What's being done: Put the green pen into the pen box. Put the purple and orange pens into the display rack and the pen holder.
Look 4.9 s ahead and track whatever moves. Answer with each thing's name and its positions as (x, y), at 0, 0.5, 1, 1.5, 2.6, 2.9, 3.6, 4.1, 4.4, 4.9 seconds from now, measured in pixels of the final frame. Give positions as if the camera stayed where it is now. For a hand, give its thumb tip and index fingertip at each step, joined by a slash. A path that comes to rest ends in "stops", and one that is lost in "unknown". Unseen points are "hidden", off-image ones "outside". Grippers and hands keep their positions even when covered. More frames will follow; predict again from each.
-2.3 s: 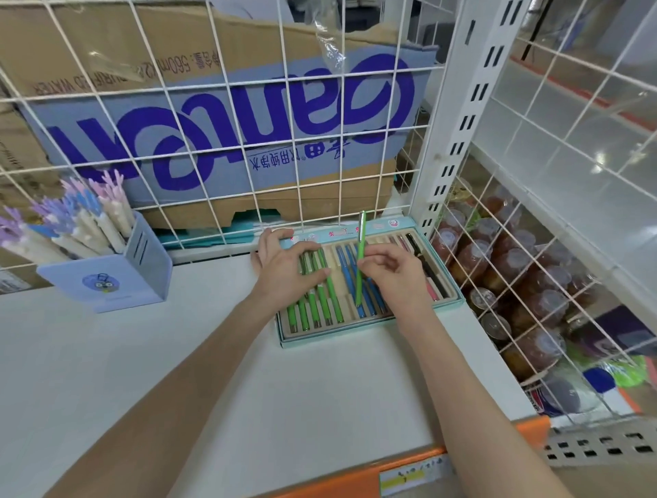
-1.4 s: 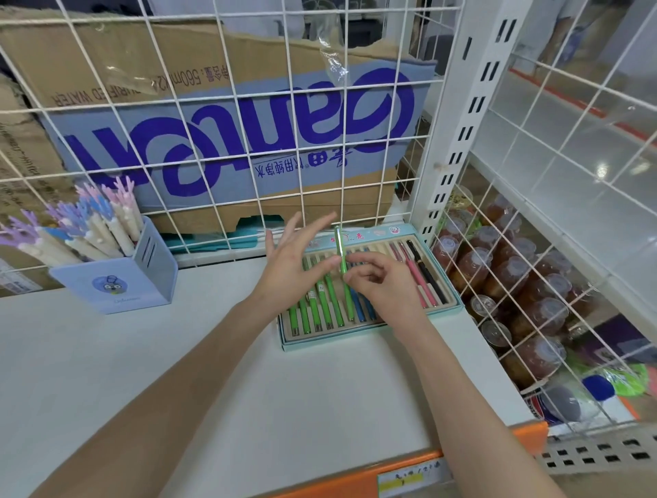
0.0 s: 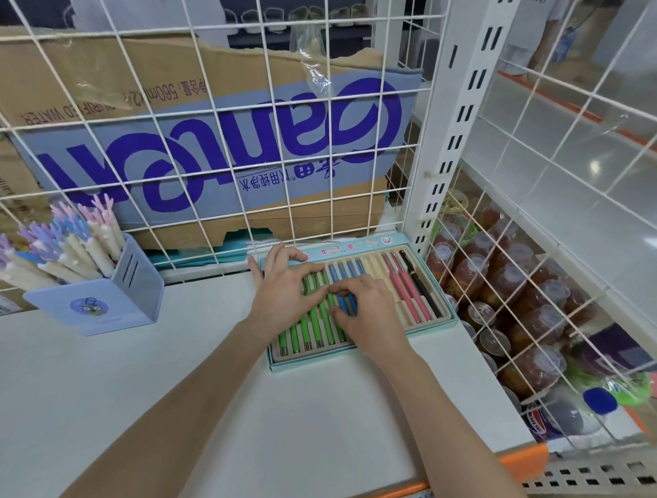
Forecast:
left hand: (326, 281)/(320, 260) (267, 306)/(267, 266) outside unknown
right hand: (330, 304)/(327, 286) (334, 300)/(326, 290) outside unknown

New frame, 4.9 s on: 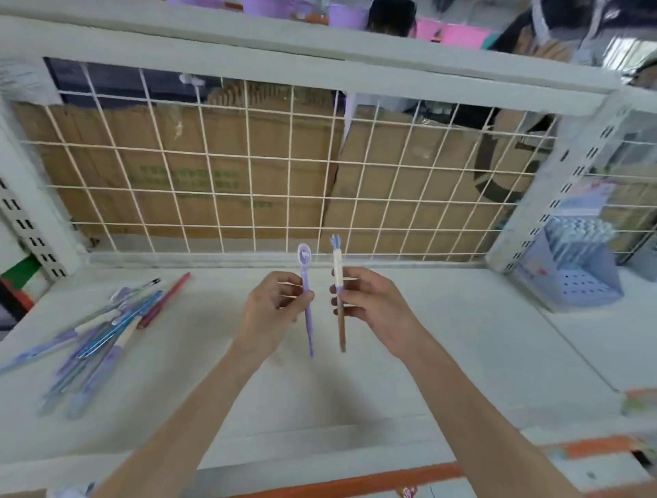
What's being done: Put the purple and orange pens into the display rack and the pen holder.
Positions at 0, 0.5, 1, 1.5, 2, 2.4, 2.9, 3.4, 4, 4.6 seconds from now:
purple pen with round top: (307, 300) (522, 314) outside (644, 268) (614, 243) (611, 242) (607, 244) (596, 250) (593, 251) (590, 243)
orange and cream pen with blue top: (340, 294) (556, 315) outside outside outside outside (653, 263) outside outside outside
left hand: (309, 296)/(302, 289) (529, 310)/(529, 300) outside (656, 257)/outside (634, 229)/(626, 212) (632, 229)/(627, 214) (626, 228)/(624, 214) (613, 240)/(617, 230) (610, 241)/(610, 229) outside
right hand: (338, 298)/(330, 280) (557, 319)/(557, 300) outside outside outside outside outside/(651, 254) outside outside outside

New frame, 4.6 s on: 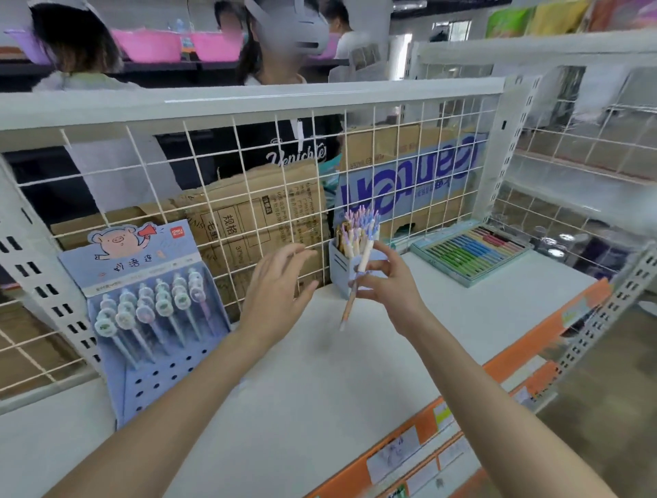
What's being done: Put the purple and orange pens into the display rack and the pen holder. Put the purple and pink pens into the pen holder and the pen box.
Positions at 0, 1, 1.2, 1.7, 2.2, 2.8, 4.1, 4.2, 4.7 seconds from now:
orange and cream pen with blue top: (356, 282) (384, 231) (382, 234) (385, 236) hidden hidden hidden hidden hidden
left hand: (315, 279)/(312, 254) (349, 285)/(355, 261) (352, 277)/(359, 254) (350, 320)/(357, 268) (254, 393)/(263, 370) unknown
right hand: (356, 279)/(365, 245) (384, 240)/(385, 232) (382, 242)/(382, 236) (381, 235)/(382, 233) (283, 368)/(273, 326) outside outside outside outside

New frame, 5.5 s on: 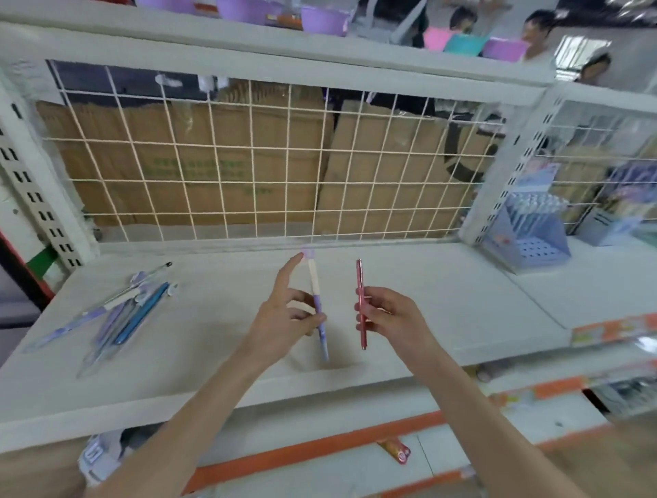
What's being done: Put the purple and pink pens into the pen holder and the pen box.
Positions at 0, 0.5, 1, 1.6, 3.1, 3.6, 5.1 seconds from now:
purple and cream pen: (317, 304) (535, 312) outside outside (643, 197) outside hidden
pink pen: (361, 304) (597, 329) outside outside outside outside outside
left hand: (326, 316)/(305, 253) (542, 320)/(538, 261) outside outside (648, 201)/(643, 177) outside outside
right hand: (363, 309)/(355, 298) (557, 327)/(551, 316) outside outside outside outside outside

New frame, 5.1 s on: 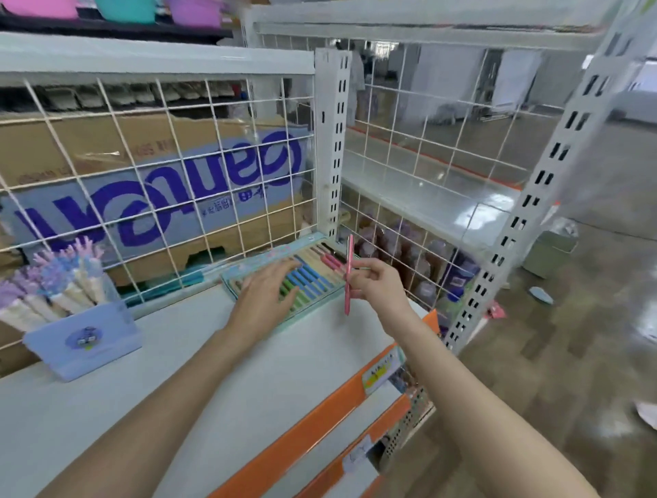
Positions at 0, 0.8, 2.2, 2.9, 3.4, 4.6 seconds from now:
pink pen: (348, 274) (329, 256) (324, 265) (325, 267) (324, 267) hidden
left hand: (297, 287)/(299, 263) (341, 287)/(336, 273) (337, 293)/(332, 283) (336, 293)/(331, 284) (334, 294)/(330, 284) (280, 280)/(282, 259)
right hand: (353, 283)/(350, 269) (335, 259)/(328, 247) (311, 260)/(304, 247) (311, 262)/(305, 249) (311, 263)/(304, 250) (320, 253)/(309, 235)

